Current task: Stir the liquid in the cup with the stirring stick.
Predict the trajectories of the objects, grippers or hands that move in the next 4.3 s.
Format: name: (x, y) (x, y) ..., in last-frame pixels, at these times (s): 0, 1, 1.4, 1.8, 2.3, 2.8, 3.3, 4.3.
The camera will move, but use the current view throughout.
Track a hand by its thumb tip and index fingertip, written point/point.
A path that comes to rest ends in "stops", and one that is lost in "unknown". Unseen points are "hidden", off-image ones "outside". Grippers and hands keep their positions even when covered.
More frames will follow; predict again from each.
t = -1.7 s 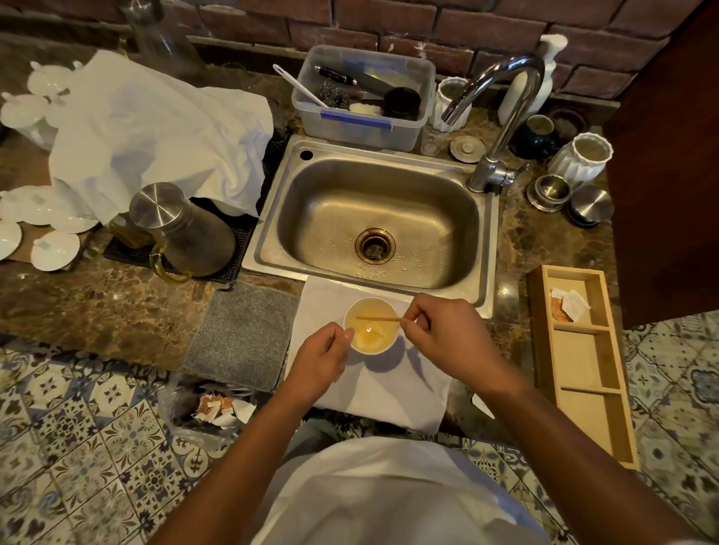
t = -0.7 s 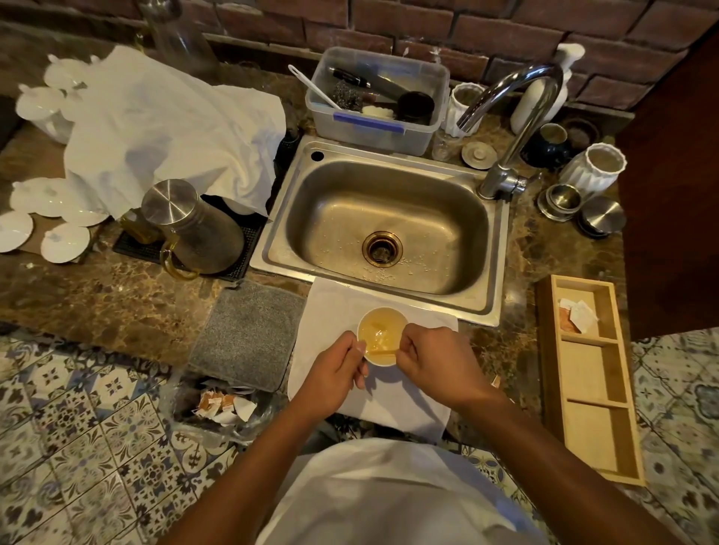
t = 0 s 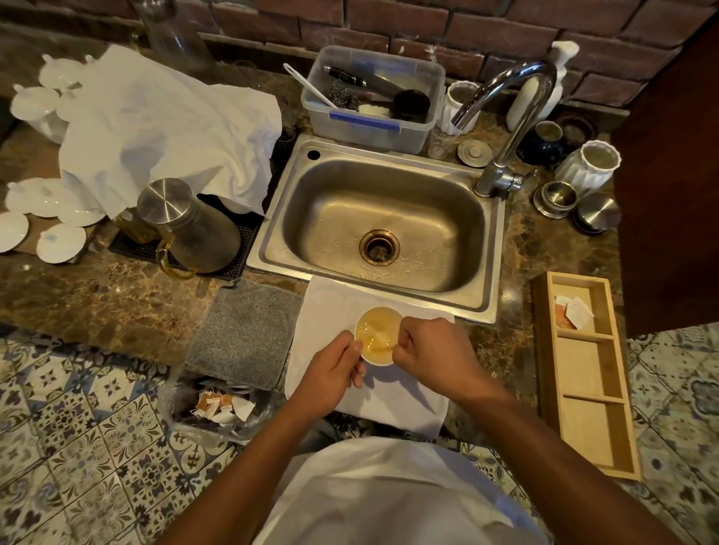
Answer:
wooden stirring stick: (386, 347) (382, 319) (379, 343) (392, 335) (388, 329) (378, 331) (388, 348) (381, 343)
right hand: (396, 346)/(404, 347) (395, 313)/(398, 316) (388, 339)/(392, 339) (404, 332)/(409, 334) (400, 322)/(404, 323) (388, 327)/(393, 326) (405, 341)/(411, 341) (391, 341)/(396, 339)

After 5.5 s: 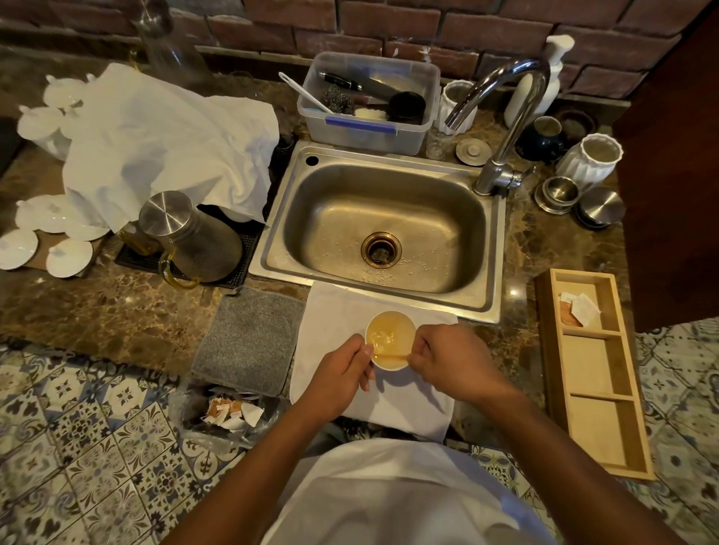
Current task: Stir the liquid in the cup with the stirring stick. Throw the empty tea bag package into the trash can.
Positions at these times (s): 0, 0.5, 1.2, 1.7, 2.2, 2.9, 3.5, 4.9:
wooden stirring stick: (393, 356) (437, 337) (439, 352) (416, 357) (415, 356) (416, 347) stops
empty white tea bag package: (500, 400) (500, 400) (500, 400) (500, 400) (500, 400) (500, 400) (499, 403) (524, 373)
small orange torn wrapper strip: (498, 379) (498, 379) (498, 379) (498, 379) (498, 379) (498, 379) (501, 380) (474, 393)
left hand: (369, 345)/(368, 364) (360, 337)/(360, 355) (354, 337)/(351, 358) (353, 338)/(350, 358) (354, 337)/(350, 357) (397, 374)/(406, 381) (502, 375)/(510, 358) (468, 386)/(469, 393)
right hand: (413, 352)/(416, 356) (473, 350)/(473, 364) (455, 386)/(449, 399) (412, 390)/(408, 401) (411, 392)/(407, 404) (471, 405)/(464, 413) (504, 408)/(521, 399) (530, 378)/(536, 386)

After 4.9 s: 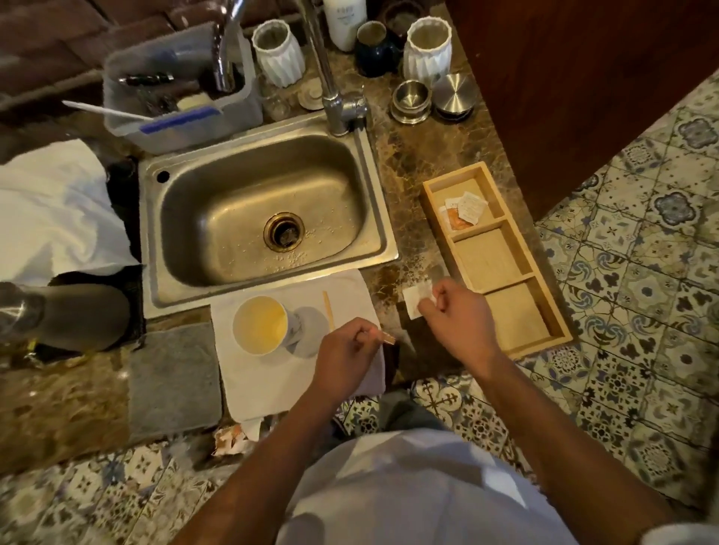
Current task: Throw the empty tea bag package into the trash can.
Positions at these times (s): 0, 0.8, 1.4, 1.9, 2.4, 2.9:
empty white tea bag package: (418, 299) (199, 408) (29, 514) (107, 528) (188, 464) (223, 437)
small orange torn wrapper strip: (385, 337) (114, 509) outside outside (161, 514) (197, 465)
left hand: (376, 334)/(379, 340) (101, 517)/(119, 516) outside outside (157, 517)/(171, 515) (195, 469)/(206, 468)
right hand: (425, 301)/(433, 306) (192, 421)/(208, 416) (25, 528)/(54, 517) (110, 527)/(114, 529) (189, 468)/(193, 466) (220, 442)/(234, 435)

